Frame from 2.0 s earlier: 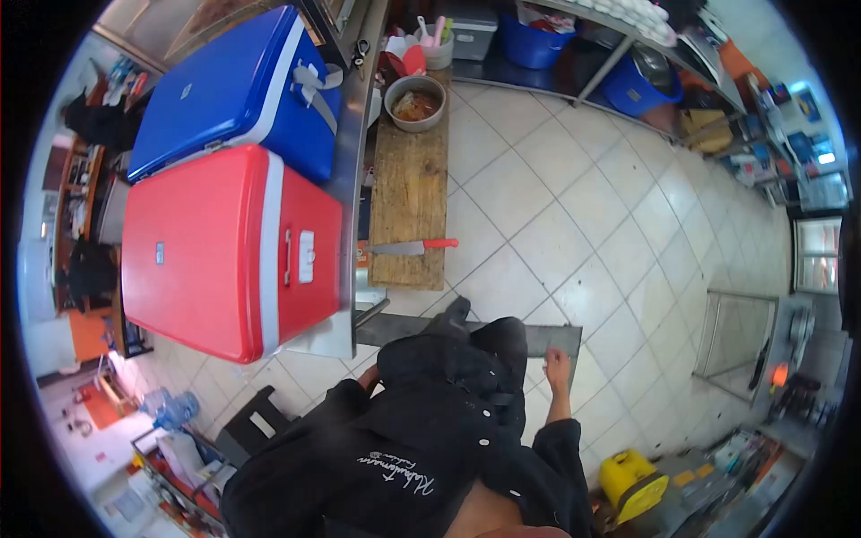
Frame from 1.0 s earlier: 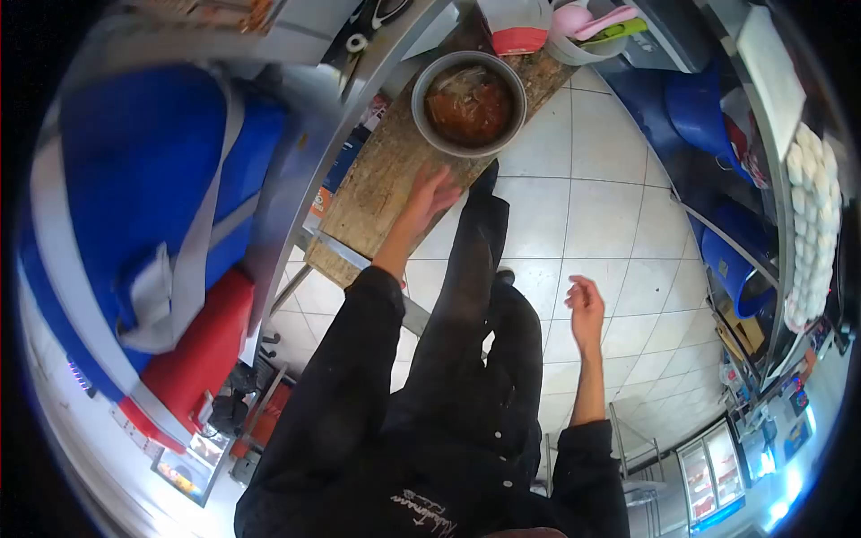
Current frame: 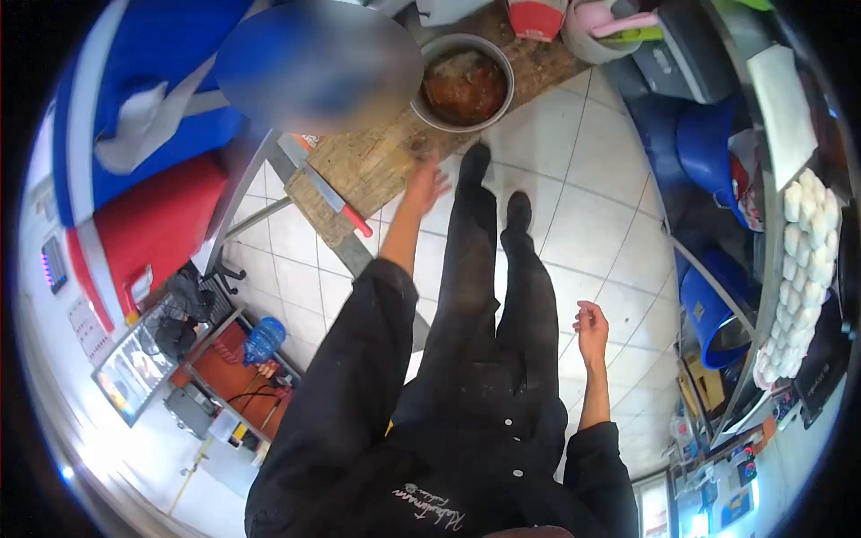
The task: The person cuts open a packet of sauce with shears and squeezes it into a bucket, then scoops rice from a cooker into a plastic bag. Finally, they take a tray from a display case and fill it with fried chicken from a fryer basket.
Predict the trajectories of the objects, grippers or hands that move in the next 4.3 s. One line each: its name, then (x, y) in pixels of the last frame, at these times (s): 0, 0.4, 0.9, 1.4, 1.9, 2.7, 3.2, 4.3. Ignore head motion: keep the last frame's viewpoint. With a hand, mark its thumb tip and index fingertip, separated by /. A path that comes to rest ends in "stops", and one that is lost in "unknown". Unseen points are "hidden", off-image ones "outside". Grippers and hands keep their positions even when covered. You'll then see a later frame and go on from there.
left hand: (432, 151)/(433, 158) (384, 332)/(393, 350) (265, 403)/(275, 384) (177, 358)/(182, 338) (119, 297)/(128, 283) (164, 220)/(168, 221) (156, 184)/(159, 184) (110, 161)/(114, 155)
right hand: (583, 308)/(578, 301) (572, 297)/(572, 293) (277, 409)/(275, 395) (184, 346)/(184, 343) (126, 302)/(130, 302) (92, 144)/(96, 143) (89, 202)/(91, 202) (117, 267)/(118, 269)

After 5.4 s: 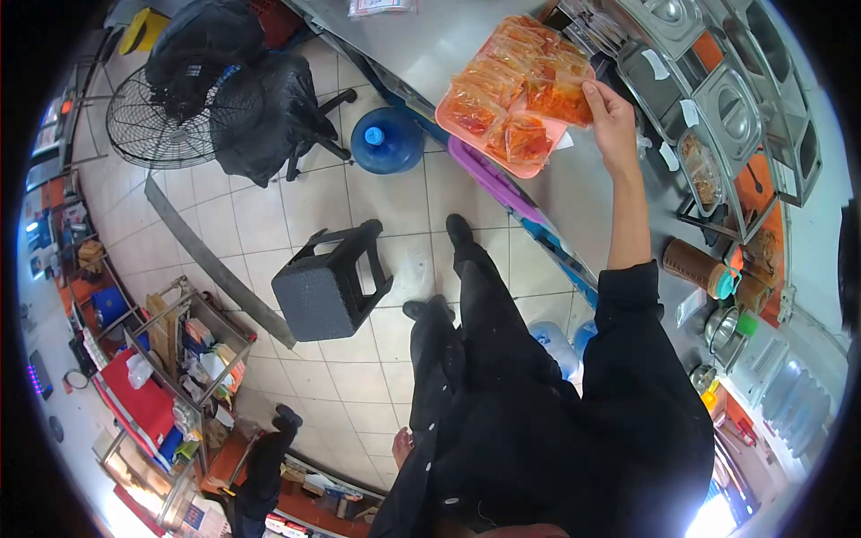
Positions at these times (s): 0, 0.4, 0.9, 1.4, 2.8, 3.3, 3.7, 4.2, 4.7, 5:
clear packet of orange sauce: (560, 91) (482, 115) outside (215, 489) (130, 429) (102, 400) (96, 393) (106, 414) (94, 394) (78, 357)
left hand: (405, 429)/(406, 423) (407, 420)/(408, 414) (429, 414)/(430, 407) (446, 421)/(448, 414) (307, 421)/(312, 416) (235, 392)/(240, 388) (204, 366)/(206, 363) (217, 358)/(224, 353) (156, 367)/(161, 361) (93, 370)/(94, 363)
right hand: (585, 83)/(574, 79) (506, 98)/(486, 83) outside (218, 499)/(194, 480) (132, 437)/(123, 428) (103, 407)/(96, 400) (96, 396)/(91, 392) (107, 416)/(102, 414) (93, 396)/(91, 393) (76, 360)/(74, 357)

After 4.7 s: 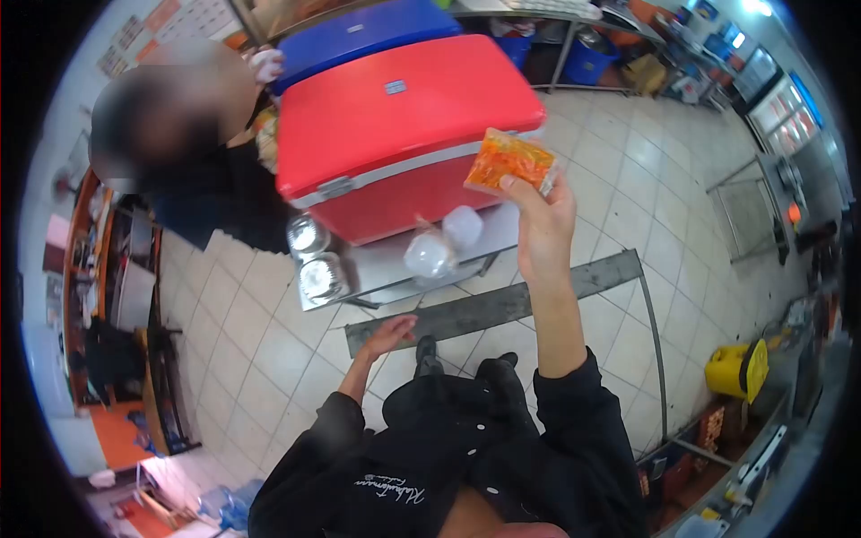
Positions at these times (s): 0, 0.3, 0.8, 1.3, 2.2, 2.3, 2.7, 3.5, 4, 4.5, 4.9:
clear packet of orange sauce: (513, 165) (635, 223) (691, 248) (728, 192) (690, 257) (674, 271) (716, 290) (774, 350) (789, 381) (760, 442) (708, 479)
black-handled scissors: hidden hidden hidden hidden hidden (756, 456) (756, 456) (745, 463) (757, 452) (726, 461) (666, 443)
left hand: (413, 320)/(417, 317) (558, 223)/(563, 219) (688, 231)/(683, 226) (726, 179)/(722, 179) (694, 252)/(688, 249) (679, 266)/(673, 263) (721, 285)/(717, 284) (776, 350)/(774, 348) (790, 381)/(787, 382) (762, 447)/(759, 449) (707, 489)/(703, 488)
right hand: (508, 176)/(529, 138) (638, 232)/(648, 189) (690, 258)/(700, 215) (741, 201)/(735, 197) (779, 330)/(775, 333) (781, 348)/(776, 349) (786, 360)/(786, 360) (744, 463)/(742, 469) (755, 454)/(753, 457) (735, 457)/(727, 457) (676, 450)/(667, 447)

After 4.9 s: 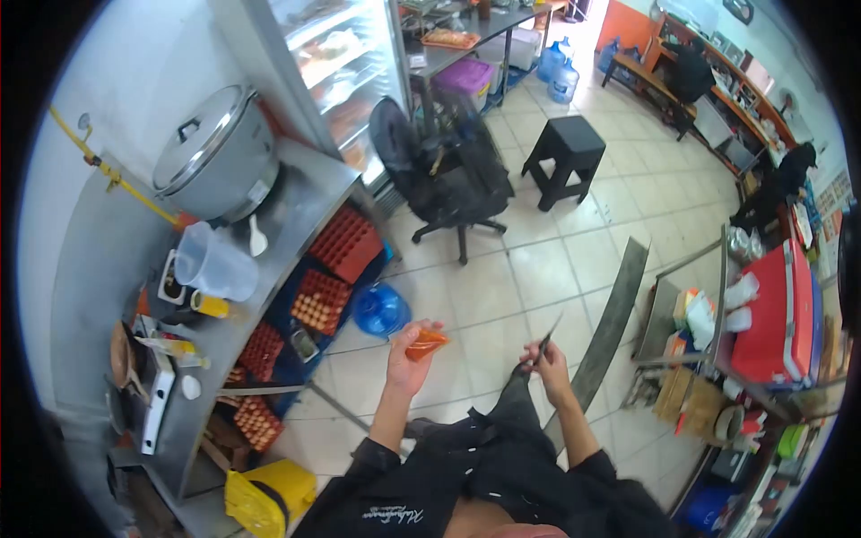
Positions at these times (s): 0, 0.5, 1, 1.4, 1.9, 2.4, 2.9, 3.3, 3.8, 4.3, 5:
clear packet of orange sauce: (426, 343) (527, 215) (500, 86) (487, 55) stops
black-handled scissors: (543, 344) (607, 188) (545, 71) (493, 36) (464, 37) (464, 36) (468, 37) (469, 36) (466, 22) (463, 36) (465, 37)
left hand: (409, 327)/(419, 325) (523, 213)/(522, 217) (501, 88)/(495, 89) (490, 54)/(486, 56) (481, 60)/(480, 61) stops
right hand: (532, 345)/(530, 343) (597, 180)/(600, 181) (532, 66)/(538, 70) (488, 39)/(493, 36) (465, 40)/(464, 33) (464, 38)/(462, 32) (469, 38)/(470, 32) (471, 37)/(472, 31) (467, 24)/(464, 21) (464, 39)/(460, 31) (470, 38)/(464, 32)

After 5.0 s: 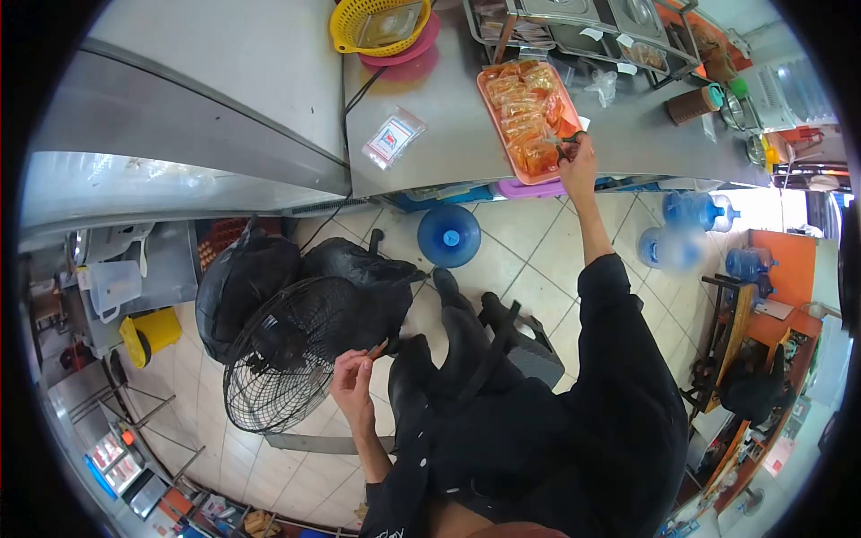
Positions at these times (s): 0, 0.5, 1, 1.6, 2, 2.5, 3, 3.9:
clear packet of orange sauce: (375, 350) (373, 353) (370, 357) (307, 455) outside outside outside outside
clear packet of orange sauce: (542, 157) (546, 156) (554, 148) (325, 340) (285, 510) outside outside outside
black-handled scissors: (564, 144) (559, 138) (570, 129) (321, 378) (266, 535) outside outside outside
left hand: (368, 359)/(368, 356) (367, 361)/(365, 359) (364, 365)/(362, 362) (305, 464)/(300, 458) outside outside outside outside
right hand: (565, 157)/(571, 135) (549, 148)/(564, 129) (558, 139)/(571, 120) (302, 381)/(289, 358) (277, 537)/(260, 533) outside outside outside

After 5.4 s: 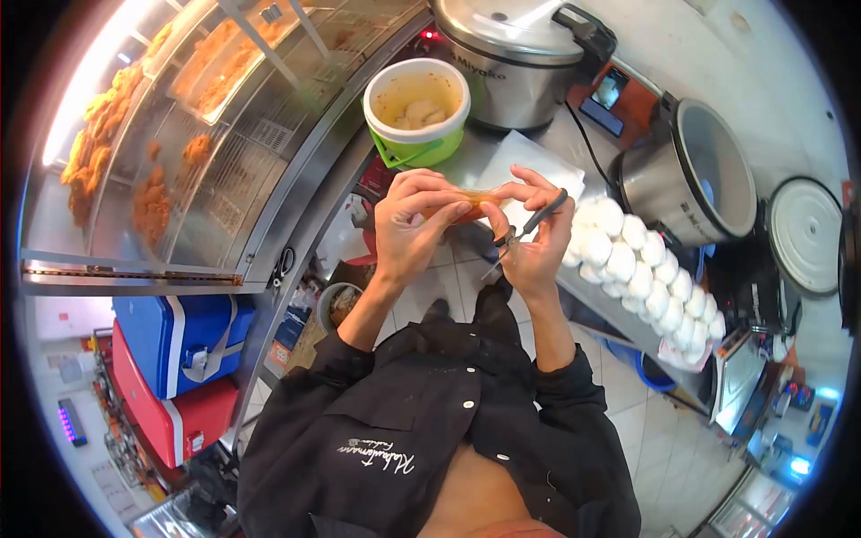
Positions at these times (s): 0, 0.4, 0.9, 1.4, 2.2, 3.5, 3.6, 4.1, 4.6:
clear packet of orange sauce: (468, 204) (492, 124) (475, 101) (458, 89) (489, 113) (617, 236) (615, 240) (603, 209) (599, 194)
clear packet of orange sauce: (482, 198) (501, 113) (484, 93) (462, 82) (494, 106) (622, 228) (620, 232) (609, 201) (605, 185)
black-handled scissors: (522, 230) (540, 141) (533, 99) (529, 76) (562, 108) (665, 290) (660, 284) (645, 246) (641, 232)
left hand: (463, 205)/(462, 196) (484, 132)/(482, 122) (463, 102)/(460, 92) (448, 92)/(438, 71) (489, 112)/(491, 106) (620, 228)/(619, 221) (616, 232)/(617, 226) (602, 205)/(604, 194) (602, 187)/(604, 179)
right hand: (490, 203)/(527, 199) (510, 118)/(541, 113) (497, 86)/(532, 77) (488, 73)/(519, 63) (521, 114)/(549, 95) (653, 318)/(679, 290) (651, 318)/(678, 288) (642, 285)/(671, 255) (637, 273)/(668, 238)

